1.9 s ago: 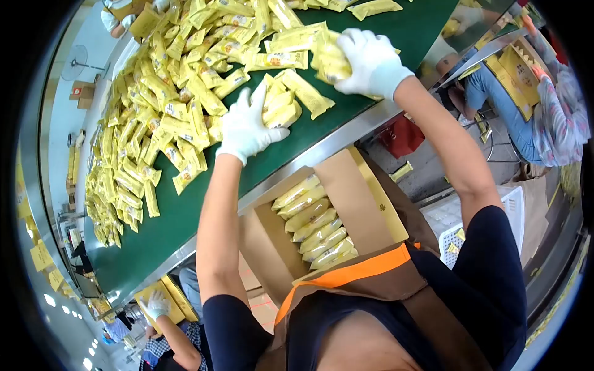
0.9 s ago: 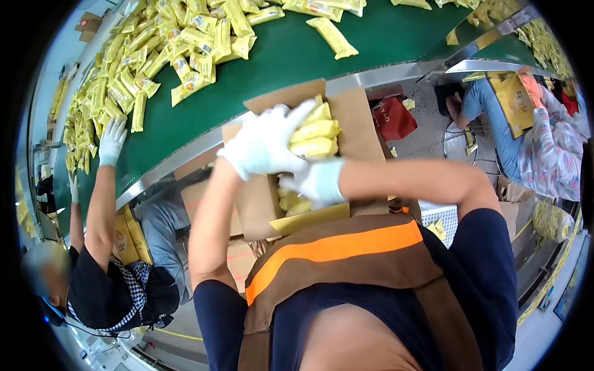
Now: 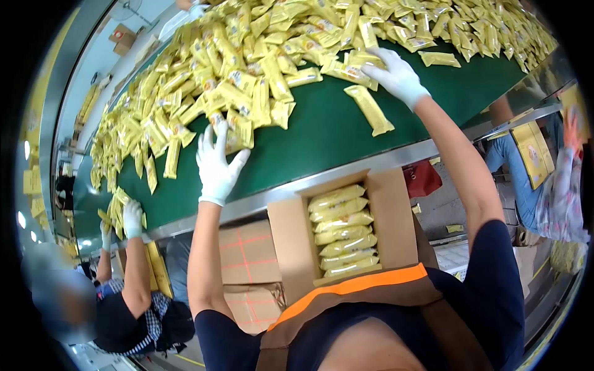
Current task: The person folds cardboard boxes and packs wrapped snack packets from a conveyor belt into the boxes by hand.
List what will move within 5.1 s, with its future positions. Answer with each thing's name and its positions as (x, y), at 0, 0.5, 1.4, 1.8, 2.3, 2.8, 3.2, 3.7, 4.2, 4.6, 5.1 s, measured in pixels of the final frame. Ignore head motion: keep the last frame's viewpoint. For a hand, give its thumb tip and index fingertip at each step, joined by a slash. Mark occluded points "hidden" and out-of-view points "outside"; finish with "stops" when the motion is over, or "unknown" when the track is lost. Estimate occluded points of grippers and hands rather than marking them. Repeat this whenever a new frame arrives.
yellow cardboard box: (342, 230) (342, 230) (342, 230) (342, 230) (342, 230) (342, 230) (337, 233) (253, 231) hidden hidden hidden
bunch of yellow snack packets: (237, 132) (282, 173) (288, 142) (292, 156) (284, 150) (349, 207) (346, 220) hidden hidden hidden hidden
bunch of yellow snack packets: (357, 76) (380, 123) (372, 109) (374, 143) (392, 125) (331, 267) (349, 274) hidden hidden hidden hidden
left hand: (242, 150)/(224, 124) (274, 169)/(256, 139) (272, 158)/(271, 138) (286, 178)/(286, 142) (280, 171)/(276, 133) (341, 231)/(346, 193) (353, 234)/(347, 199) (242, 218)/(259, 206) (308, 237)/(302, 221) (294, 232)/(277, 218) (282, 242)/(277, 227)
right hand: (363, 69)/(369, 49) (370, 120)/(372, 87) (371, 121)/(378, 107) (381, 158)/(374, 128) (394, 145)/(391, 107) (337, 270)/(327, 249) (385, 244)/(380, 241) (418, 294)/(410, 275) unknown

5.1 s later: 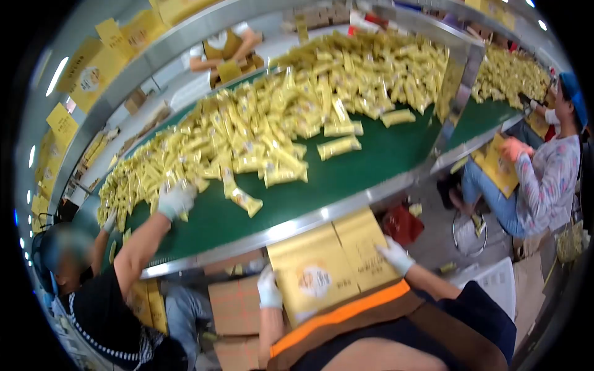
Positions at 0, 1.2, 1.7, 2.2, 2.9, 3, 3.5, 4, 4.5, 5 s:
yellow cardboard box: (329, 264) (340, 257) (346, 262) (333, 259) (315, 264) (324, 257) (332, 260) (331, 254) stops
bunch of yellow snack packets: hidden hidden hidden hidden hidden hidden hidden hidden (265, 180) (252, 213)
bunch of yellow snack packets: hidden hidden hidden hidden hidden hidden hidden hidden (322, 147) (344, 175)
left hand: (281, 275)/(277, 262) (296, 242)/(309, 220) (319, 240)/(327, 223) (299, 238)/(306, 231) (281, 260)/(271, 239) (330, 266)/(330, 243) (319, 277)/(300, 249) (228, 162)/(220, 160) (267, 185)/(258, 166) (305, 214)/(311, 196)
right hand: (375, 246)/(376, 238) (339, 256)/(340, 255) (360, 243)/(359, 239) (386, 248)/(376, 249) (344, 312)/(345, 305) (346, 311)/(346, 300) (359, 269)/(352, 242) (324, 103)/(330, 101) (322, 155)/(325, 139) (354, 182)/(351, 169)

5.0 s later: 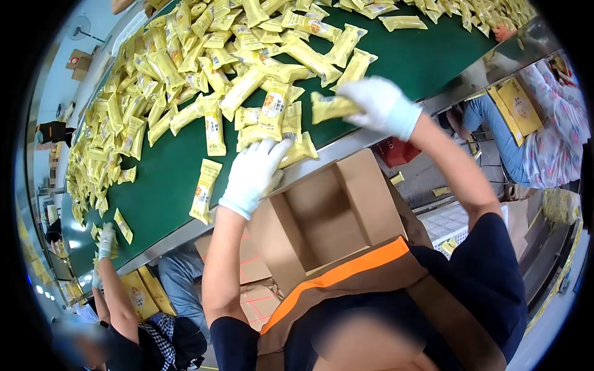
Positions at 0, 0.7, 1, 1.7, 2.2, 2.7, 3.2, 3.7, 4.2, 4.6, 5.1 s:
bunch of yellow snack packets: (205, 190) (194, 181) (195, 187) (224, 134) (195, 162) (209, 164) (196, 120) (208, 129) (204, 174) (323, 209) (334, 191)
bunch of yellow snack packets: (334, 107) (365, 96) (348, 43) (356, 91) (347, 63) (358, 77) (358, 79) (336, 82) (345, 95) (318, 260) (337, 271)
left hand: (280, 172)/(286, 145) (200, 193)/(182, 177) (192, 190)/(182, 177) (229, 126)/(213, 112) (205, 177)/(183, 154) (220, 185)/(187, 154) (207, 125)/(178, 96) (216, 153)/(192, 117) (220, 189)/(184, 154) (317, 246)/(322, 197) (327, 215)/(339, 181)
right hand: (350, 118)/(345, 97) (372, 113)/(368, 84) (340, 38)/(335, 43) (364, 111)/(369, 75) (359, 79)/(348, 47) (372, 98)/(360, 61) (372, 99)/(362, 63) (351, 106)/(344, 65) (359, 124)/(342, 64) (329, 264)/(305, 250) (349, 267)/(337, 259)

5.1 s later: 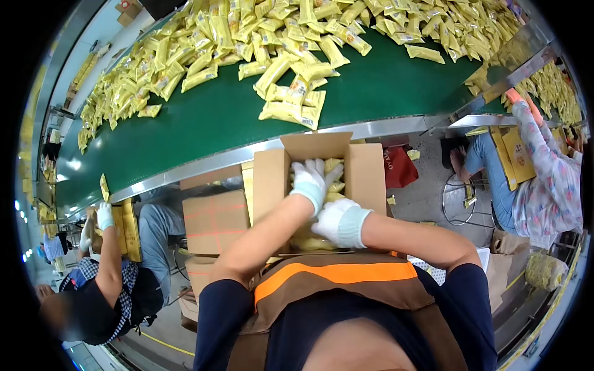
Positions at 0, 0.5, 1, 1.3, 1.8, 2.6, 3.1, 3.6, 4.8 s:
bunch of yellow snack packets: (329, 176) (309, 165) (309, 170) stops
bunch of yellow snack packets: (314, 237) (315, 210) stops
bunch of yellow snack packets: hidden hidden (260, 112) (225, 132) (228, 130) (321, 98) (276, 108) (281, 100) (281, 90)
bunch of yellow snack packets: hidden hidden (329, 70) (359, 85) (354, 95) (359, 94) (370, 102) (351, 85) (357, 97)
left hand: (318, 191)/(336, 164) (319, 190)/(335, 178) (294, 132)/(305, 117) (274, 129)/(267, 114) (261, 132)/(256, 107) (323, 105)/(319, 73) (266, 121)/(266, 95) (279, 111)/(271, 90) (285, 110)/(263, 83)
right hand: (326, 236)/(317, 229) (286, 49)/(278, 45) (318, 75)/(306, 63) (345, 87)/(343, 62) (362, 115)/(364, 89) (360, 105)/(376, 97) (380, 124)/(386, 108) (363, 100)/(358, 77) (366, 117)/(362, 80)

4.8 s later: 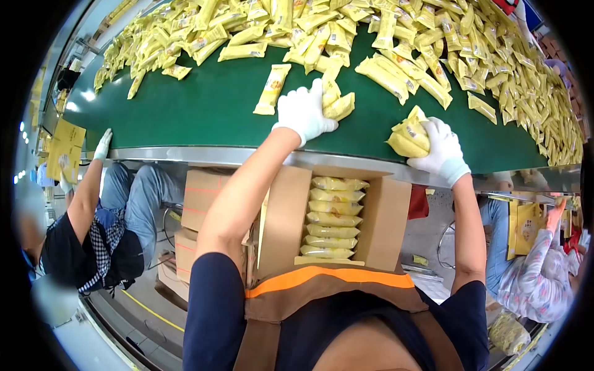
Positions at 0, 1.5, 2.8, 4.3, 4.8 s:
bunch of yellow snack packets: (336, 100) (360, 247) (348, 193) stops
bunch of yellow snack packets: (410, 135) (307, 250) (322, 242) stops
bunch of yellow snack packets: hidden hidden (335, 51) (333, 89) (340, 106)
bunch of yellow snack packets: hidden hidden (393, 70) (401, 127) (367, 123)
left hand: (335, 125)/(318, 85) (335, 272)/(374, 208) (338, 64)/(331, 31) (311, 98)/(327, 70) (325, 119)/(335, 90)
right hand: (413, 161)/(422, 121) (322, 257)/(307, 243) (386, 58)/(396, 43) (403, 142)/(410, 125) (374, 143)/(379, 110)

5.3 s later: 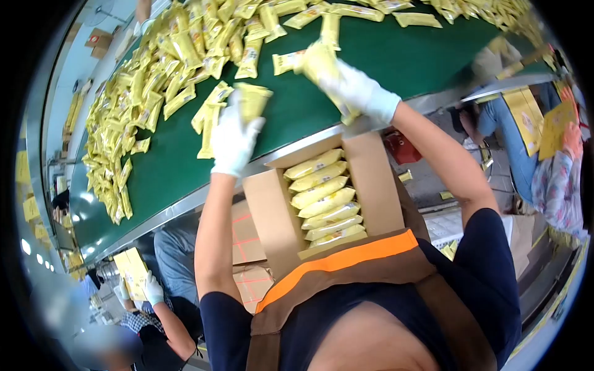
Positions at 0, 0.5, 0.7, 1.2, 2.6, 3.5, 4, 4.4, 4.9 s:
yellow cardboard box: hidden hidden hidden hidden (315, 197) (337, 231) (326, 232) (324, 241) (316, 250)
bunch of yellow snack packets: (251, 102) (239, 196) (263, 191) (318, 203) hidden hidden hidden hidden hidden
bunch of yellow snack packets: (325, 72) (308, 225) (316, 243) (331, 235) hidden hidden hidden hidden hidden
left hand: (259, 119)/(236, 91) (204, 193)/(231, 167) (245, 191)/(263, 160) (289, 190)/(280, 166) (277, 205)/(250, 191) (254, 245)/(243, 214) (255, 240)/(243, 210) (163, 280)/(206, 227) (272, 252)/(255, 196)
right hand: (319, 83)/(326, 76) (330, 235)/(306, 212) (332, 247)/(305, 231) (374, 205)/(362, 205) unknown

